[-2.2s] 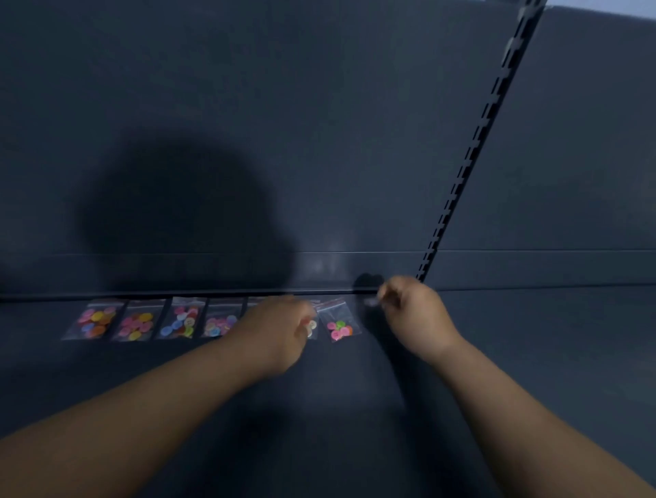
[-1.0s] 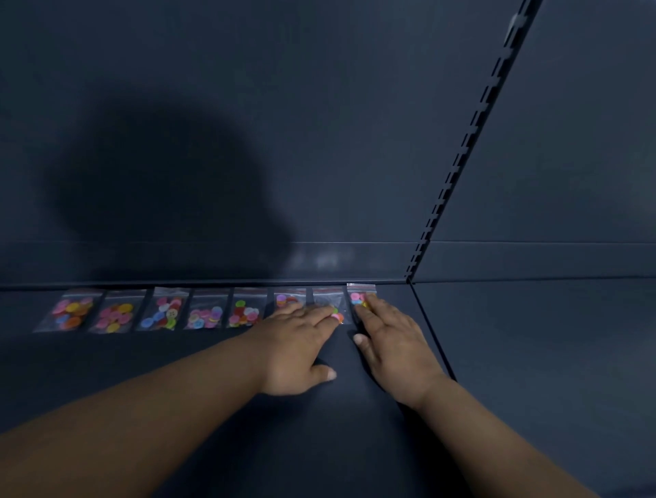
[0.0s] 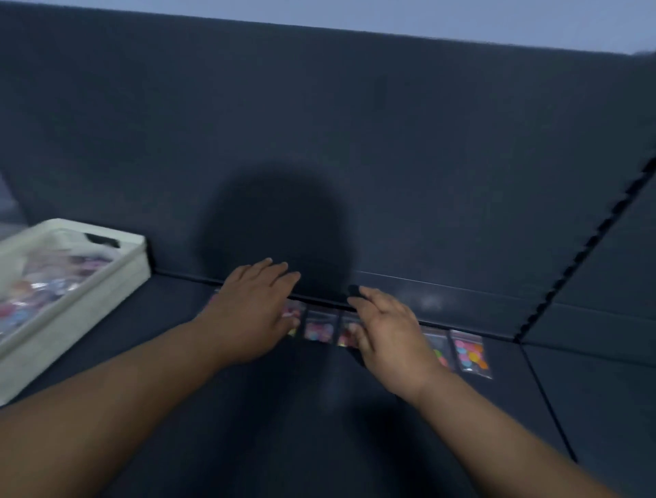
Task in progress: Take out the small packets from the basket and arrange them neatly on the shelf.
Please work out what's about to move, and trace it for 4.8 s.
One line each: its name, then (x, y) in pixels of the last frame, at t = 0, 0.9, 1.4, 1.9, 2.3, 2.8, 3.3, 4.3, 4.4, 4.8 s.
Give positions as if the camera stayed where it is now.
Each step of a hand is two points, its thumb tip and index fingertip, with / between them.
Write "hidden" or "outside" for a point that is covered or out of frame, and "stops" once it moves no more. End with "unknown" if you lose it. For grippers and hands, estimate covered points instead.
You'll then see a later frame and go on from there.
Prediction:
small clear packet of orange, yellow and white buttons: hidden hidden (42, 283) outside outside outside (20, 246) (48, 265) (63, 268) (133, 300)
small clear packet of blue, pink and red buttons: hidden hidden hidden hidden hidden hidden hidden outside outside (62, 284)
left hand: (305, 311)/(303, 260) outside outside outside outside outside outside/(18, 257) (12, 252)/(5, 249) (33, 248)/(40, 250) (108, 288)/(96, 276)
right hand: (353, 325)/(347, 297) outside/(2, 256) (16, 297)/(27, 284) outside outside outside (21, 248)/(0, 244) (35, 254)/(32, 251) (49, 256)/(46, 256) (130, 296)/(125, 293)

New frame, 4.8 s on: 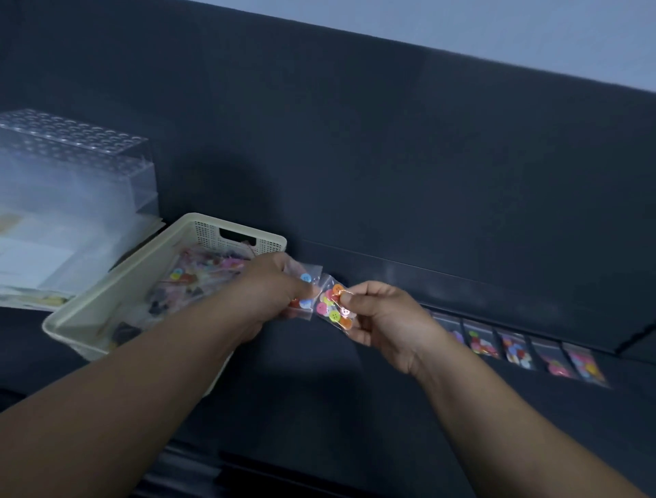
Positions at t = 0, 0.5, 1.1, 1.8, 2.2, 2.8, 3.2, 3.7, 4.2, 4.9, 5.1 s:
small clear packet of orange, yellow and white buttons: (334, 305) (361, 364) (343, 344) (349, 348) (353, 344) (353, 343) (347, 347) stops
small clear packet of blue, pink and red buttons: (303, 291) (320, 332) (325, 320) (377, 351) (380, 354) (379, 351) (384, 357) stops
small clear packet of yellow, pink and blue buttons: hidden hidden hidden hidden hidden hidden hidden hidden hidden (200, 242) (217, 239)
left hand: (317, 293)/(309, 281) (318, 330)/(323, 323) (321, 324)/(328, 317) (338, 348)/(351, 351) (353, 356)/(364, 331) (357, 359)/(368, 334) (341, 338)/(347, 306) (143, 288)/(139, 252) (130, 291)/(121, 260) (153, 262)/(153, 232) (169, 265)/(170, 247)
right hand: (336, 301)/(341, 300) (382, 350)/(375, 347) (350, 345)/(345, 333) (413, 357)/(387, 351) (395, 364)/(376, 350) (390, 363)/(380, 358) (368, 327)/(356, 314) (213, 278)/(206, 255) (173, 288)/(177, 267) (198, 263)/(200, 233) (214, 252)/(211, 236)

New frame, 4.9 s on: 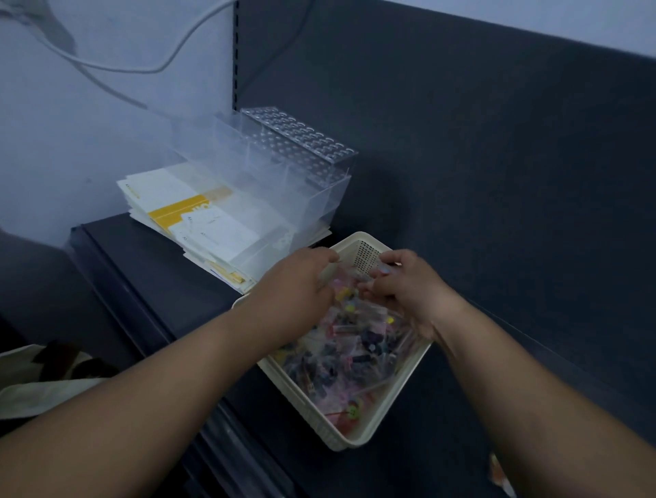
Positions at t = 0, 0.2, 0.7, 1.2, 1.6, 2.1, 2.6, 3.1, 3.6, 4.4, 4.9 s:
small clear packet of yellow, pink and blue buttons: (377, 272) (399, 276) (412, 283) (514, 361) (632, 490) outside outside outside outside outside outside
small clear packet of pink and yellow buttons: hidden (346, 290) (370, 268) (477, 348) (592, 464) outside outside outside outside outside hidden
left hand: (334, 280)/(341, 248) (339, 284)/(342, 264) (368, 259)/(361, 261) (515, 348)/(520, 339) (612, 435)/(605, 441) (610, 497)/(637, 491) outside outside outside outside (543, 397)/(544, 341)
right hand: (366, 292)/(374, 260) (385, 287)/(389, 269) (402, 288)/(400, 269) (491, 363)/(508, 339) (597, 471)/(599, 443) outside outside outside outside outside (574, 417)/(558, 382)

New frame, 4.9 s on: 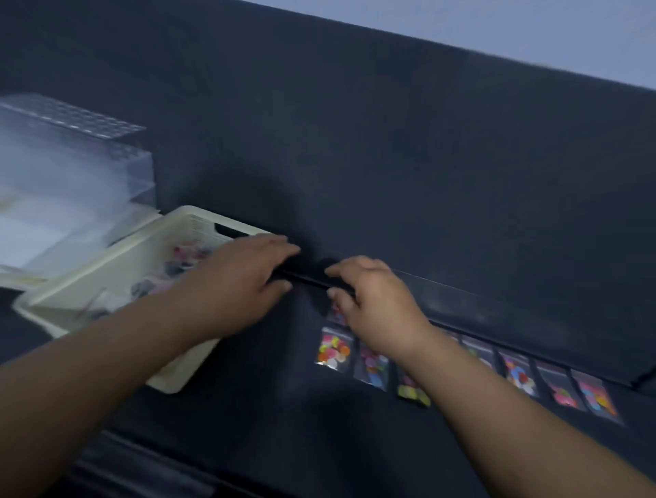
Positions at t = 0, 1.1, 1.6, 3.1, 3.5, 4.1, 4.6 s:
small clear packet of purple and pink buttons: hidden (185, 241) (182, 236) (414, 327) (444, 357) (499, 413) (486, 405)
small clear packet of multicoloured buttons: hidden hidden hidden (386, 319) (428, 318) (445, 349) (448, 352)
left hand: (297, 277)/(303, 241) (123, 272)/(129, 236) (126, 258)/(133, 226) (409, 308)/(409, 297) (448, 342)/(447, 308) (444, 342)/(453, 316) (450, 356)/(456, 326)
right hand: (333, 287)/(326, 268) (188, 257)/(182, 248) (181, 249)/(179, 245) (411, 335)/(412, 323) (447, 367)/(454, 337) (516, 414)/(524, 394) (495, 404)/(487, 394)

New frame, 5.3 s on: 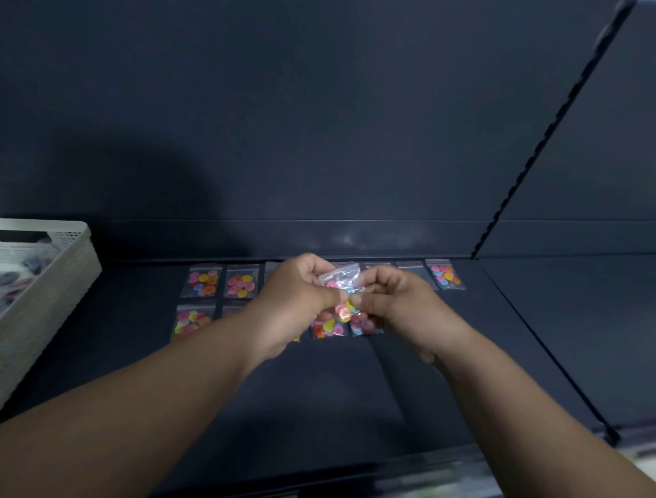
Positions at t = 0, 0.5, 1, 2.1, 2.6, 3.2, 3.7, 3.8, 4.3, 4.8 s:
small clear packet of multicoloured buttons: (343, 292) (399, 316) (394, 316) hidden hidden hidden hidden hidden hidden hidden
left hand: (347, 293)/(341, 278) (343, 335)/(342, 328) (338, 334)/(337, 319) outside outside outside outside outside outside outside
right hand: (349, 302)/(353, 292) (411, 313)/(419, 292) (393, 308)/(388, 299) outside outside outside outside outside outside outside

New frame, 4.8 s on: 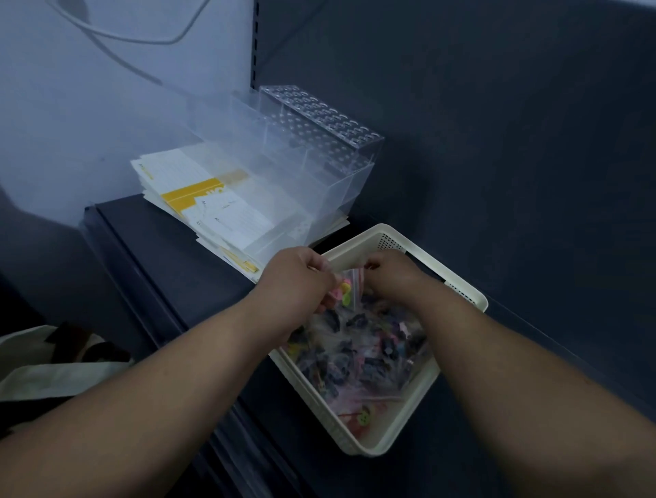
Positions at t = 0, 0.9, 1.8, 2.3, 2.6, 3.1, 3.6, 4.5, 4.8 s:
small clear packet of red and orange buttons: (369, 269) (628, 389) outside outside outside outside outside outside hidden
small clear packet of pink and lime buttons: (345, 289) (516, 354) outside outside outside outside outside outside hidden
left hand: (339, 274)/(335, 273) (501, 343)/(511, 345) outside outside outside outside outside outside outside
right hand: (355, 272)/(354, 277) (574, 361)/(602, 378) outside outside outside outside outside outside outside

